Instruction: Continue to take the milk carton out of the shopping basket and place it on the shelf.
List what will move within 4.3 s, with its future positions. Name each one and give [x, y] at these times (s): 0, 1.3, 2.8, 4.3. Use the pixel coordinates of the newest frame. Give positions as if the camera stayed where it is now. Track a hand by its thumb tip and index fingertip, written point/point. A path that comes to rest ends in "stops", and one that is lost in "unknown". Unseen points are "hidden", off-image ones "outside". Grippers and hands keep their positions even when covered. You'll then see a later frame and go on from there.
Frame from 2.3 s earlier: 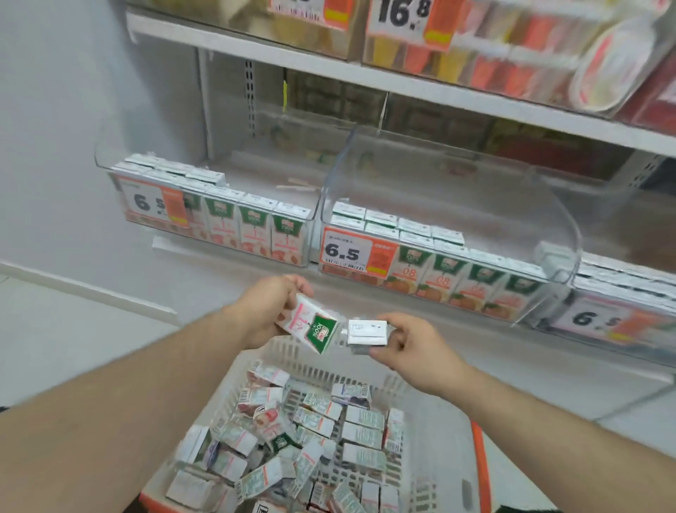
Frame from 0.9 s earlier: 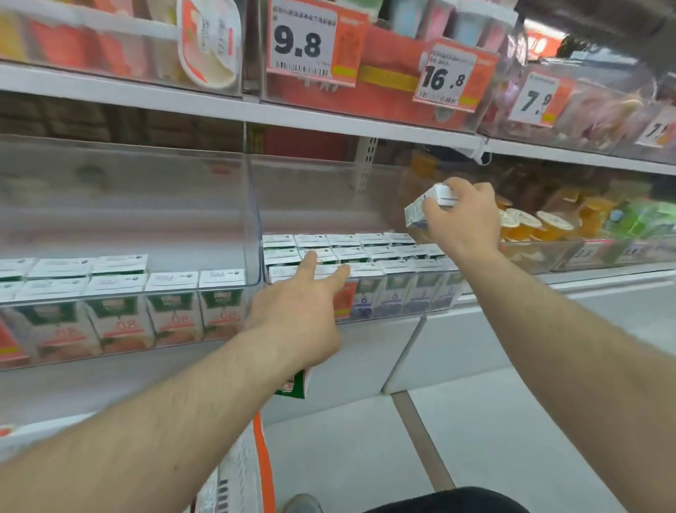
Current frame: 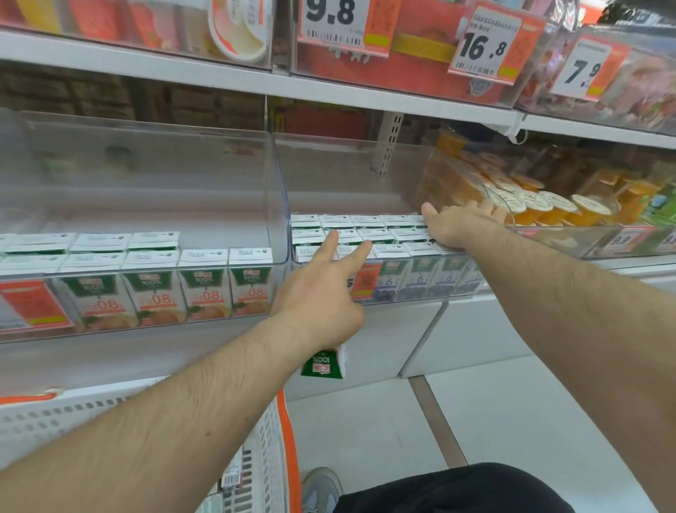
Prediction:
peach juice carton: [322, 362] outside outside outside
left hand: [346, 301]/[371, 232] outside outside outside
right hand: [427, 205]/[457, 214] outside outside outside

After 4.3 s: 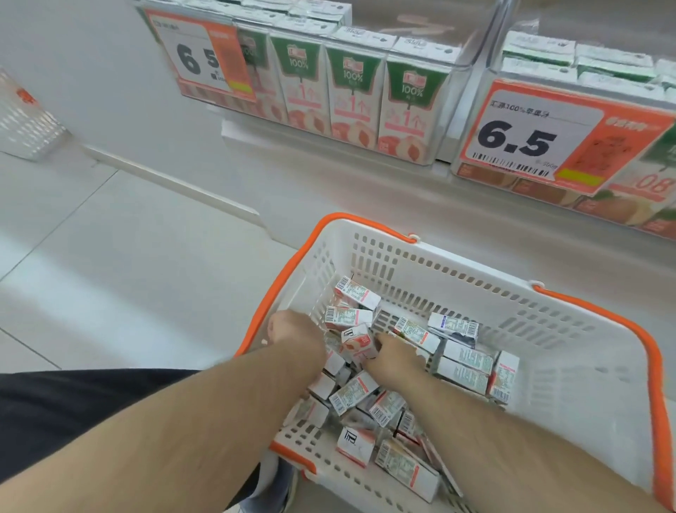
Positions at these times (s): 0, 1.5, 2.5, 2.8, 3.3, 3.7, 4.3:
purple grape juice carton: hidden [308, 160] [270, 162] [288, 162] [308, 148] [309, 127] [553, 169]
peach juice carton: [359, 344] [496, 125] outside outside [370, 21] stops
left hand: [305, 350]/[307, 351] [381, 57]/[351, 118] [334, 67]/[335, 70] [330, 72]/[342, 77] [328, 21]/[346, 82] outside/[352, 44] outside/[552, 37]
right hand: [357, 356]/[365, 350] [436, 181]/[495, 73] outside outside outside/[371, 27] outside [515, 178]/[580, 104]

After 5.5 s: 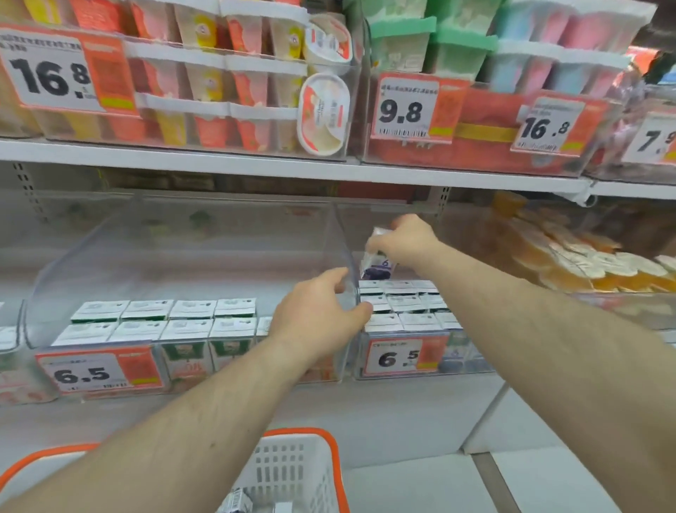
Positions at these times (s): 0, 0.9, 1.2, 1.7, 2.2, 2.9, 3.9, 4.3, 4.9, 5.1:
purple grape juice carton: [376, 257] [368, 274] [354, 301] hidden hidden hidden hidden hidden hidden hidden
peach juice carton: outside outside outside outside outside [254, 510] outside outside outside outside
left hand: [370, 300]/[345, 263] [372, 306]/[348, 264] [276, 401]/[290, 383] outside outside outside/[149, 501] outside/[36, 419] outside outside outside
right hand: [367, 244]/[386, 235] [372, 262]/[372, 270] [323, 349]/[321, 355] outside outside/[272, 494] outside/[259, 481] [46, 493]/outside outside outside outside

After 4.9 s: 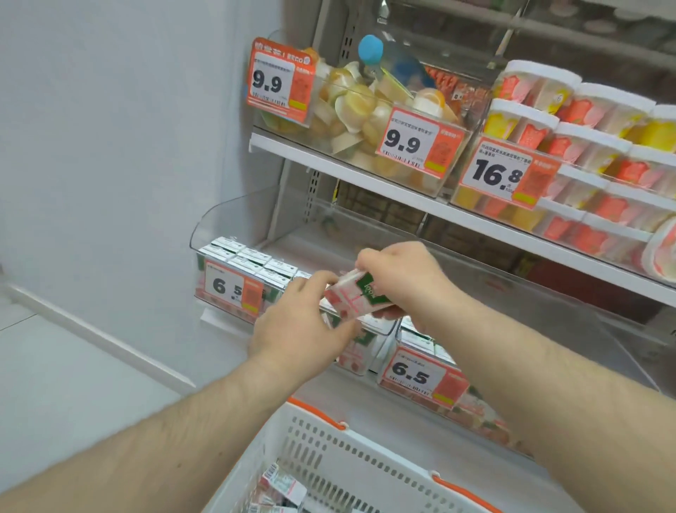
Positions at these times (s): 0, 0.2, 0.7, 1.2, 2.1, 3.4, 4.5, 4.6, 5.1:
peach juice carton: [357, 295] [384, 267] [365, 304] [366, 303] hidden hidden [369, 307] stops
peach juice carton: [327, 388] [326, 374] [324, 347] [313, 347] [297, 257] [242, 239] stops
left hand: [364, 314]/[341, 279] [328, 315]/[321, 280] [325, 307]/[330, 298] [325, 300]/[333, 294] [251, 244]/[250, 233] [245, 261]/[191, 252] [296, 500]/[300, 488] [296, 508]/[298, 490] outside/[299, 502]
right hand: [361, 262]/[362, 283] [379, 240]/[385, 251] [355, 288]/[362, 310] [330, 259]/[360, 296] [292, 272]/[299, 240] [254, 217]/[265, 248] outside outside outside

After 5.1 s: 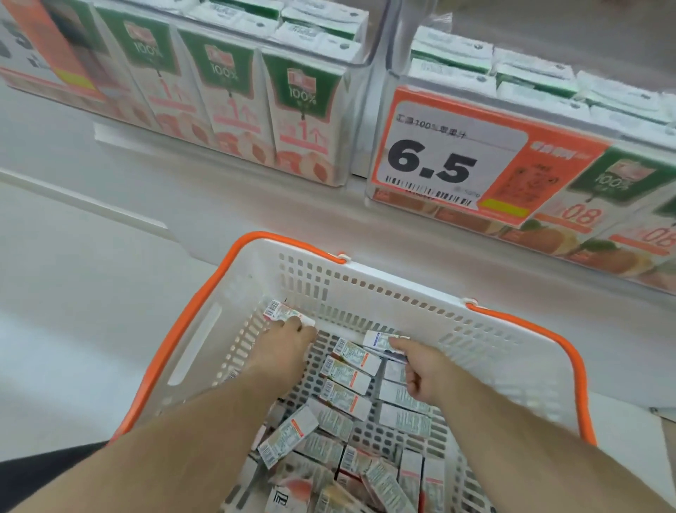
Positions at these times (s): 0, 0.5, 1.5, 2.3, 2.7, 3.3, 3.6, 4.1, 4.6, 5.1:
peach juice carton: hidden [354, 324] outside outside outside outside outside outside hidden outside
purple grape juice carton: [384, 344] [493, 370] outside hidden outside outside outside outside hidden hidden
left hand: [296, 356]/[310, 331] [351, 286]/[364, 282] outside outside outside outside outside unknown
right hand: [387, 343]/[394, 355] [512, 367]/[474, 351] outside unknown

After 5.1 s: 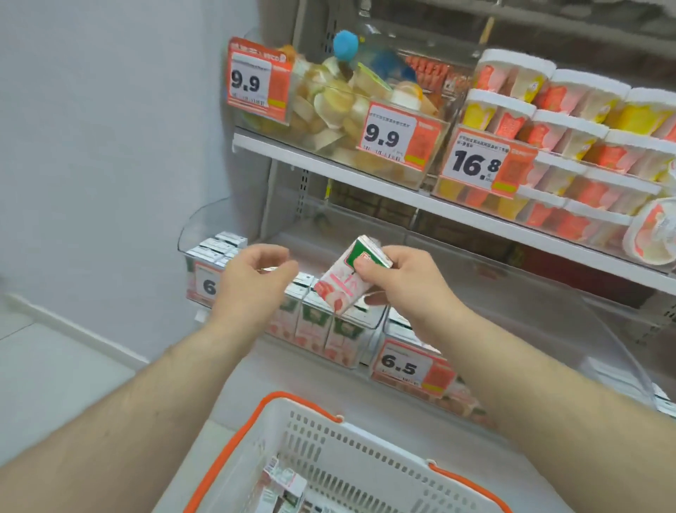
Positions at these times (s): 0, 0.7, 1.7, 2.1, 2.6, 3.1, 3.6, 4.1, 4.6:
peach juice carton: [352, 275] [257, 245] stops
orange-print juice carton: hidden hidden hidden hidden outside outside outside [355, 496] [357, 494]
peach juice carton: outside outside outside outside outside outside outside outside [424, 481]
left hand: [293, 264]/[289, 254] [247, 270]/[205, 269] [246, 272]/[202, 275] [303, 340]/[303, 324] [295, 480]/[305, 461] outside outside [359, 459]/[364, 457] [392, 452]/[402, 437]
right hand: [354, 266]/[354, 273] [255, 255]/[264, 257] [254, 217]/[268, 246] [305, 295]/[315, 304] [348, 459]/[355, 477] outside outside outside [432, 497]/[431, 459]

